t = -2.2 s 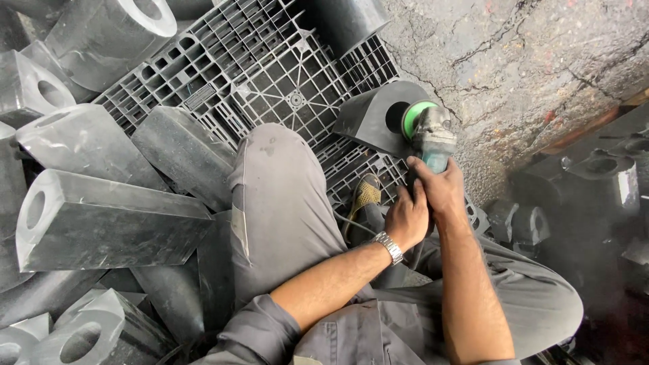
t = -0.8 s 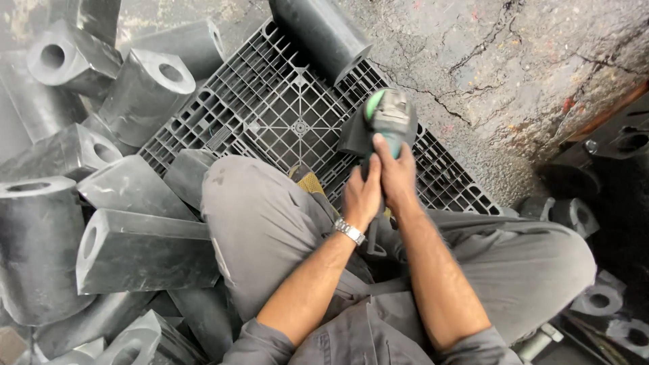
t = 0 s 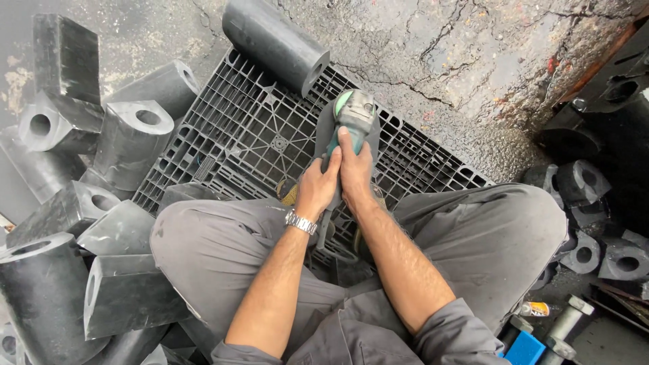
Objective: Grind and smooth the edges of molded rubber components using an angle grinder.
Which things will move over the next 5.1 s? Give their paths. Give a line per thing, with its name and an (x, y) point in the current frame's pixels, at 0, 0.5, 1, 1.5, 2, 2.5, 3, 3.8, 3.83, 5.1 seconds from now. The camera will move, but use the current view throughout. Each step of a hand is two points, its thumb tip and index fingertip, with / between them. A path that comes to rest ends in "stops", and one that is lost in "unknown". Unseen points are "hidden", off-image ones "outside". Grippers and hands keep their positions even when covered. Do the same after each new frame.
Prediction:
teal angle grinder with green disc: (351, 132) (341, 127) (352, 134) (350, 144) (334, 167) (336, 171) (355, 170) (353, 166) (351, 166) (366, 183)
left hand: (338, 153)/(330, 164) (334, 152)/(329, 165) (339, 157)/(331, 170) (338, 168)/(329, 182) (324, 183)/(324, 196) (323, 190)/(328, 203) (334, 186)/(330, 199) (339, 188)/(336, 205) (338, 190)/(335, 206) (351, 201)/(349, 216)
right hand: (346, 131)/(345, 136) (338, 131)/(340, 141) (344, 137)/(344, 142) (344, 147)/(340, 154) (327, 166)/(334, 173) (326, 177)/(333, 179) (341, 173)/(346, 178) (342, 168)/(343, 174) (341, 169)/(342, 175) (357, 186)/(361, 186)

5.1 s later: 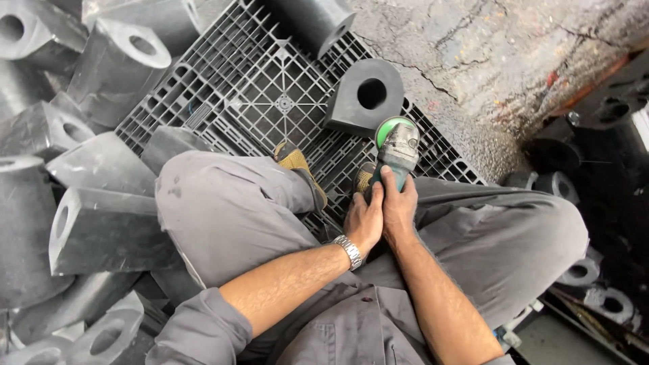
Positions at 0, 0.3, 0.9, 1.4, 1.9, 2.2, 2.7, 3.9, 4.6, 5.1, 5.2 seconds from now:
teal angle grinder with green disc: (394, 167) (387, 160) (367, 146) (377, 140) (382, 137) (374, 134) (375, 140) (389, 118) (401, 149) (386, 144) (402, 157)
left hand: (378, 183)/(366, 198) (373, 179)/(363, 193) (357, 173)/(356, 185) (365, 168)/(367, 185) (370, 166)/(368, 182) (362, 160)/(360, 175) (363, 168)/(357, 180) (385, 141)/(379, 161) (394, 177)/(385, 191) (382, 174)/(379, 187) (391, 180)/(383, 192)
right hand: (388, 169)/(387, 170) (377, 160)/(380, 164) (355, 154)/(366, 159) (359, 147)/(371, 150) (363, 143)/(375, 149) (357, 139)/(371, 147) (356, 144)/(371, 148) (384, 117)/(389, 126) (391, 154)/(398, 155) (375, 150)/(384, 148) (391, 160)/(397, 163)

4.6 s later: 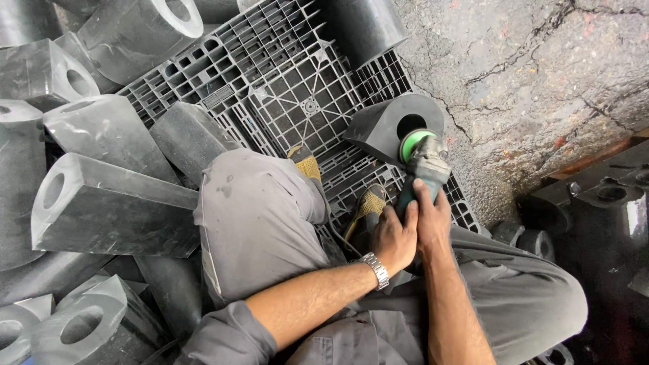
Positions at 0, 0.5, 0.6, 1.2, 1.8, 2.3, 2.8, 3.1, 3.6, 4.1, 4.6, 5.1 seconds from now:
teal angle grinder with green disc: (425, 179) (413, 171) (424, 188) (426, 184) (435, 167) (460, 194) (579, 228) (576, 218) (575, 217) (573, 218) stops
left hand: (415, 205)/(396, 214) (404, 199)/(391, 209) (411, 207)/(394, 214) (416, 209)/(396, 213) (426, 190)/(405, 201) (445, 195)/(419, 198) (448, 144)/(449, 104) (436, 208)/(450, 185) (406, 114)/(405, 80) (441, 159)/(445, 123) (400, 164)/(397, 127) (423, 182)/(423, 145)
right hand: (417, 183)/(419, 183) (404, 175)/(408, 174) (415, 188)/(416, 191) (421, 188)/(417, 190) (440, 165)/(429, 172) (477, 184)/(462, 181) (601, 234)/(573, 219) (607, 229)/(569, 207) (604, 224)/(567, 203) (598, 220)/(560, 202) (599, 220)/(557, 199) (596, 220)/(556, 206)

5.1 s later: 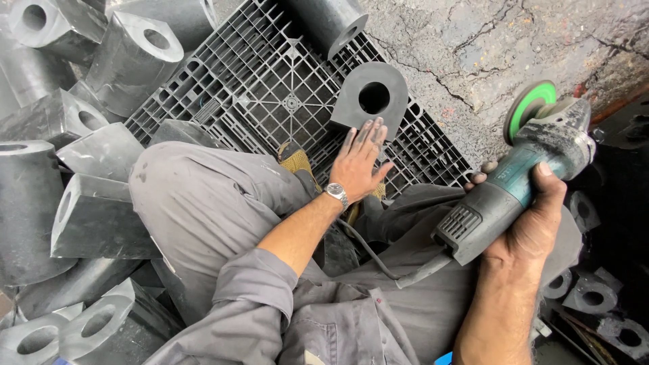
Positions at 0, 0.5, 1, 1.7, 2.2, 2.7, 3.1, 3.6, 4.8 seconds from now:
teal angle grinder with green disc: (519, 174) (520, 182) (472, 174) (397, 160) (400, 160) (396, 154) (397, 165) (389, 148) (491, 178)
left hand: (391, 165)/(384, 128) (374, 138)/(357, 100) (381, 157)/(365, 119) (391, 191)/(384, 203) (394, 193)/(387, 203) (391, 187)/(385, 200) (392, 198)/(384, 208) (384, 180)/(380, 192) (392, 186)/(383, 141)
right hand: (543, 170)/(509, 164) (542, 174)/(508, 161) (481, 168)/(469, 161) (376, 172)/(389, 162) (381, 172)/(391, 162) (373, 162)/(387, 155) (378, 174)/(392, 168) (370, 158)/(389, 152) (485, 177)/(483, 172)

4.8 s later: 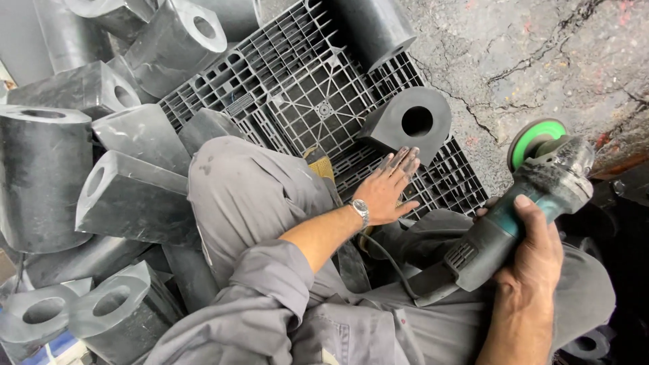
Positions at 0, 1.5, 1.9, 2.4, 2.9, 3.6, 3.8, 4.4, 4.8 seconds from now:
teal angle grinder with green disc: (524, 203) (509, 194) (505, 209) (515, 211) (502, 207) (423, 179) (425, 180) (405, 171) (404, 176)
dark D-shaped rubber block with hole: (406, 125) (321, 90) (319, 88) (359, 88) (405, 115) (379, 108) stops
left hand: (415, 198)/(411, 153) (302, 78)/(271, 56) (369, 135)/(370, 123) (362, 111)/(366, 100) (391, 149)/(407, 125) (405, 190)/(393, 198) (402, 192)/(391, 202) (385, 190)/(383, 203) (384, 190)/(382, 203)
right hand: (521, 201)/(515, 195) (510, 194)/(494, 187) (505, 205)/(489, 201) (512, 204)/(501, 199) (493, 197)/(485, 198) (402, 177)/(414, 178) (401, 179)/(415, 178) (380, 174)/(396, 173) (379, 180)/(396, 177)

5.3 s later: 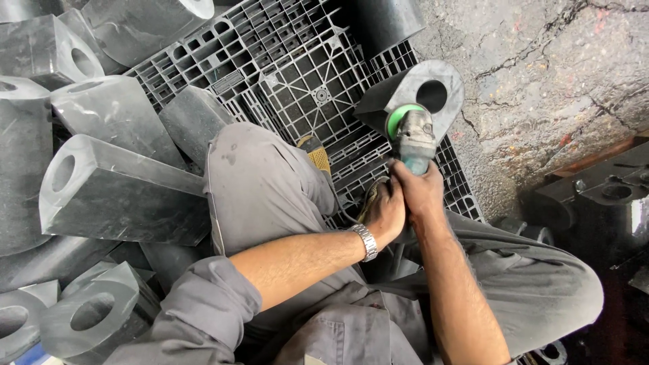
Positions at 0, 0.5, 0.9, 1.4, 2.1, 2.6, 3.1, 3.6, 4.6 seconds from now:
teal angle grinder with green disc: (415, 158) (417, 142) (414, 142) (425, 130) (419, 143) (412, 157) (426, 135) (435, 123) (429, 120)
left hand: (393, 174)/(385, 183) (398, 163)/(387, 174) (398, 170)/(394, 182) (410, 159)/(402, 169) (418, 182)/(413, 193) (422, 195)/(410, 190) (424, 165)/(411, 176) (425, 153)/(405, 162) (418, 149)/(398, 165)
right hand: (394, 163)/(407, 159) (396, 147)/(409, 143) (394, 153)/(408, 144) (408, 138)/(415, 130) (402, 160)/(413, 147) (398, 178)/(409, 156) (422, 140)/(421, 138) (433, 121)/(423, 125) (426, 117)/(421, 118)

